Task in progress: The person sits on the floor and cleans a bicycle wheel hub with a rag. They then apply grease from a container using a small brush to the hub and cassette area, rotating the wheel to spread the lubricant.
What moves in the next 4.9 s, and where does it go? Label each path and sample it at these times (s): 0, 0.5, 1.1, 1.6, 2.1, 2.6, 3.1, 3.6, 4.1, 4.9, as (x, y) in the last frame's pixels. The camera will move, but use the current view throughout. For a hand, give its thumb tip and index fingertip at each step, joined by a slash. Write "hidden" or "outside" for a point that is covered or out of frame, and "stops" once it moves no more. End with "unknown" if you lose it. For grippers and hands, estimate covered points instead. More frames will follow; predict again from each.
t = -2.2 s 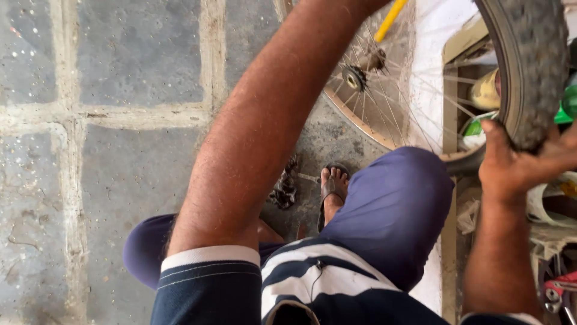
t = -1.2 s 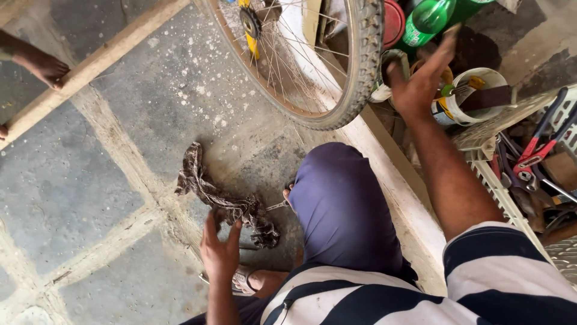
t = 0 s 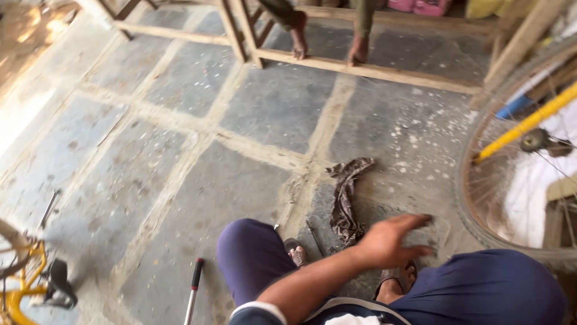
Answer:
white and green grease container: hidden (400, 168) (329, 172) (342, 176) (341, 180) (342, 182) (343, 186) (341, 189) (341, 188) (361, 190)
left hand: (430, 255)/(428, 215) (413, 206)/(364, 157) (343, 180)/(308, 160) (351, 185)/(329, 156) (347, 187)/(339, 159) (346, 186)/(344, 158) (343, 190)/(349, 161) (345, 188)/(354, 163) (344, 189)/(353, 163) (363, 203)/(344, 164)
right hand: (478, 143)/(560, 103) (383, 182)/(413, 137) (336, 209)/(344, 173) (348, 210)/(358, 172) (337, 220)/(356, 176) (350, 220)/(359, 188) (362, 222)/(360, 189) (375, 220)/(373, 198) (372, 228)/(368, 191) (377, 210)/(372, 179)

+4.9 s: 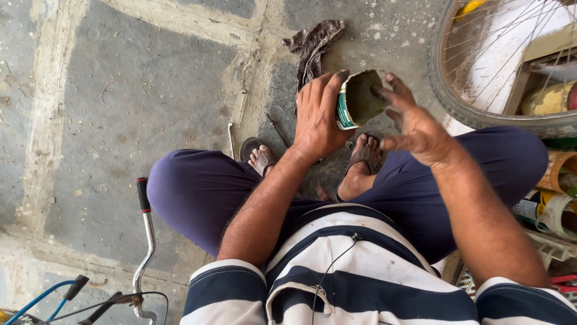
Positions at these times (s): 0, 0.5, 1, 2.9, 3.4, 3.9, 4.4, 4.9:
white and green grease container: (350, 99) (353, 103) (344, 104) (330, 110) (326, 105) (320, 100) (317, 100) (324, 107)
left hand: (356, 121)/(341, 70) (356, 125)/(346, 71) (352, 124)/(342, 72) (343, 114)/(362, 83) (338, 108)/(355, 75) (331, 102)/(348, 67) (327, 111)/(347, 72) (339, 110)/(355, 80)
right hand: (390, 146)/(375, 91) (360, 156)/(376, 102) (371, 158)/(378, 149) (386, 153)/(398, 148) (369, 160)/(375, 147) (356, 171)/(369, 149) (377, 144)/(376, 122) (383, 134)/(371, 118)

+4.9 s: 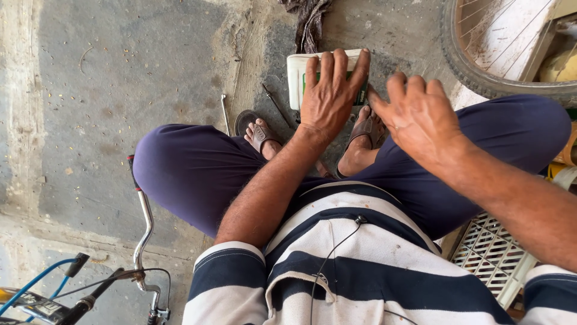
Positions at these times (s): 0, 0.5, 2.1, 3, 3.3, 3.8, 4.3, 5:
white and green grease container: (327, 79) (316, 74) (543, 155) hidden hidden hidden hidden hidden
dark patterned rag: (307, 20) (307, 20) (307, 20) (307, 20) (307, 20) (306, 41) (309, 30) (310, 32)
left hand: (344, 82)/(362, 47) (327, 79)/(346, 34) (330, 76)/(314, 55) (318, 117)/(295, 107) (313, 110)/(299, 107) (310, 86)/(313, 84) (294, 65)/(290, 70) (311, 60)/(312, 62)
right hand: (394, 108)/(381, 91) (383, 131)/(373, 92) (507, 151)/outside (433, 95)/(494, 25) (341, 104)/(345, 59) (337, 91)/(332, 60) (330, 100)/(313, 65) (333, 93)/(319, 72)

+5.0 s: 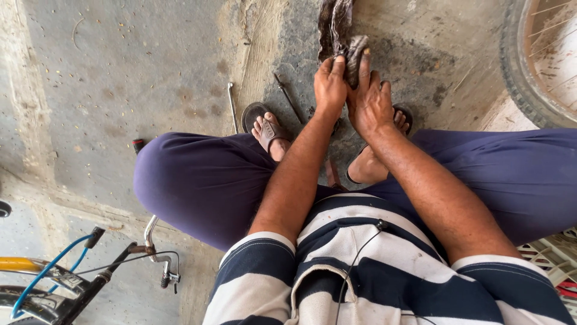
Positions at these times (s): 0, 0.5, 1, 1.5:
right hand: (360, 95)/(347, 70) (362, 98)/(350, 80) (353, 107)/(340, 86) (357, 94)/(351, 75)

